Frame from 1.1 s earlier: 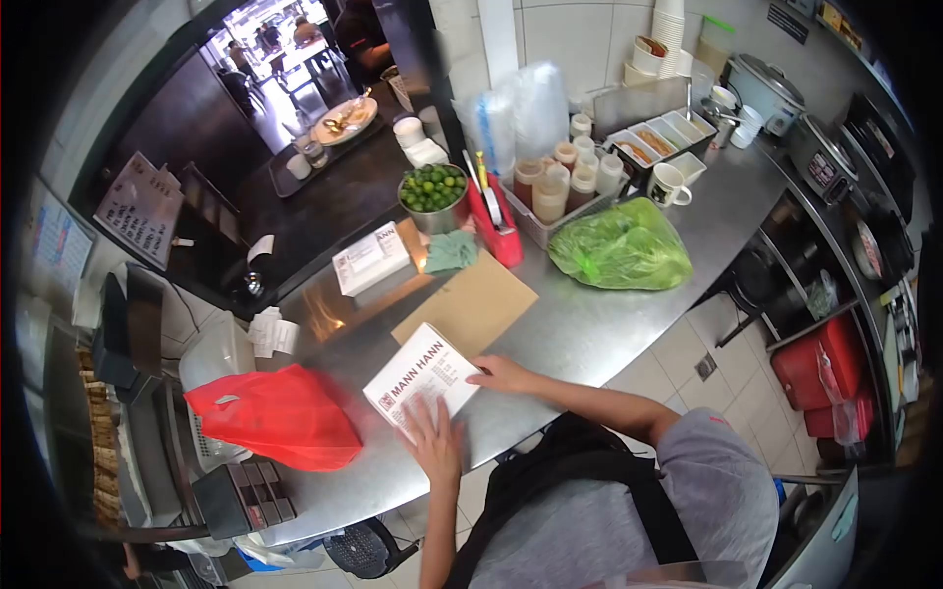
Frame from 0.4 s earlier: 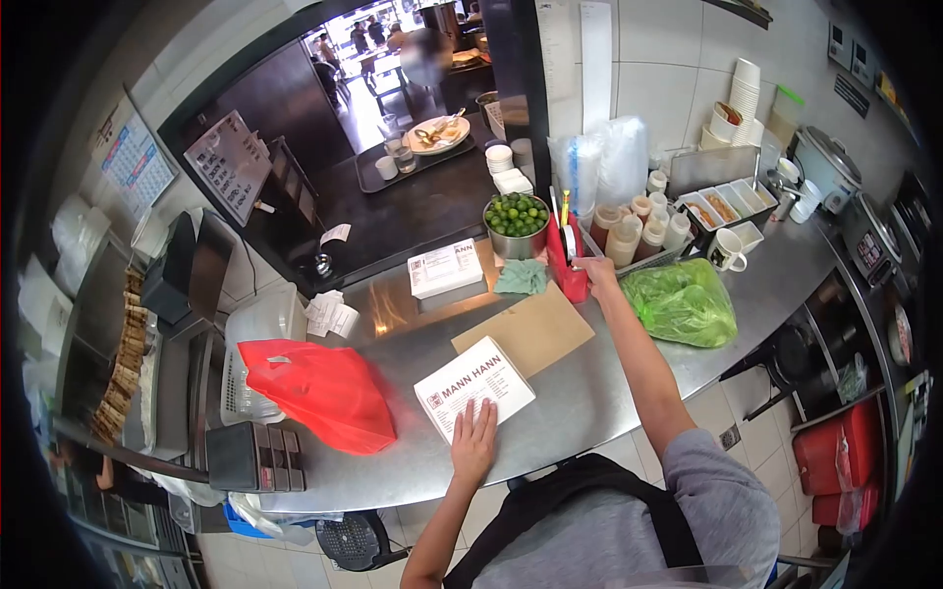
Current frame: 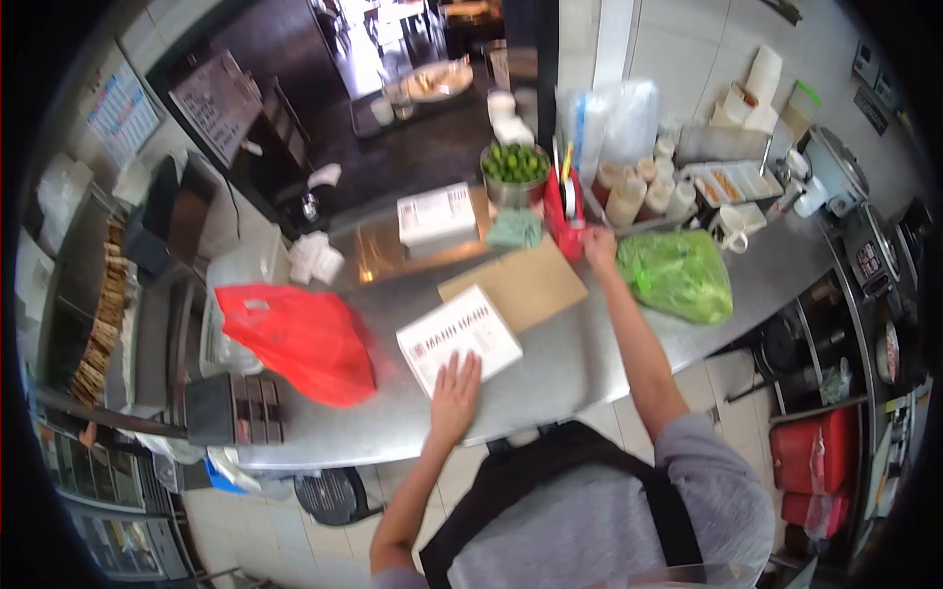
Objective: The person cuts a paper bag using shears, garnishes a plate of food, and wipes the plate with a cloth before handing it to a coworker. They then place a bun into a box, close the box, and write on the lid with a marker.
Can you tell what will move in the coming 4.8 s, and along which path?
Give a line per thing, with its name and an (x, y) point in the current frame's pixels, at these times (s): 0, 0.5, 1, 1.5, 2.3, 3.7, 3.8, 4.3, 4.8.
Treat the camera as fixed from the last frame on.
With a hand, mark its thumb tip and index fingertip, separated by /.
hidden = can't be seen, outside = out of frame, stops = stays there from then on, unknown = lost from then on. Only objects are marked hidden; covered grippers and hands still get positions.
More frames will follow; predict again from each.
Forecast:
white MANN HANN takeout box: (458, 340) (457, 342) (455, 341) (463, 341) (446, 354) (446, 354) (446, 354) (457, 369) (461, 362)
yellow marker: (566, 165) (566, 165) (566, 165) (566, 165) (573, 135) (605, 233) (613, 224) (445, 312) (408, 322)
black marker cap: hidden hidden hidden hidden (557, 154) (488, 371) (419, 345) (390, 373) (389, 378)
left hand: (472, 388)/(476, 359) (474, 400)/(466, 357) (483, 381)/(488, 347) (491, 395)/(479, 356) (339, 412)/(368, 389) (484, 373)/(469, 372) (432, 354)/(422, 357) (407, 361)/(399, 371) (406, 364)/(399, 375)
right hand: (581, 238)/(581, 238) (492, 394)/(487, 399) (488, 392)/(484, 391) (550, 263)/(546, 255) (566, 138)/(570, 123) (607, 198)/(605, 231) (626, 184)/(608, 214) (417, 314)/(417, 316) (400, 347)/(413, 340)

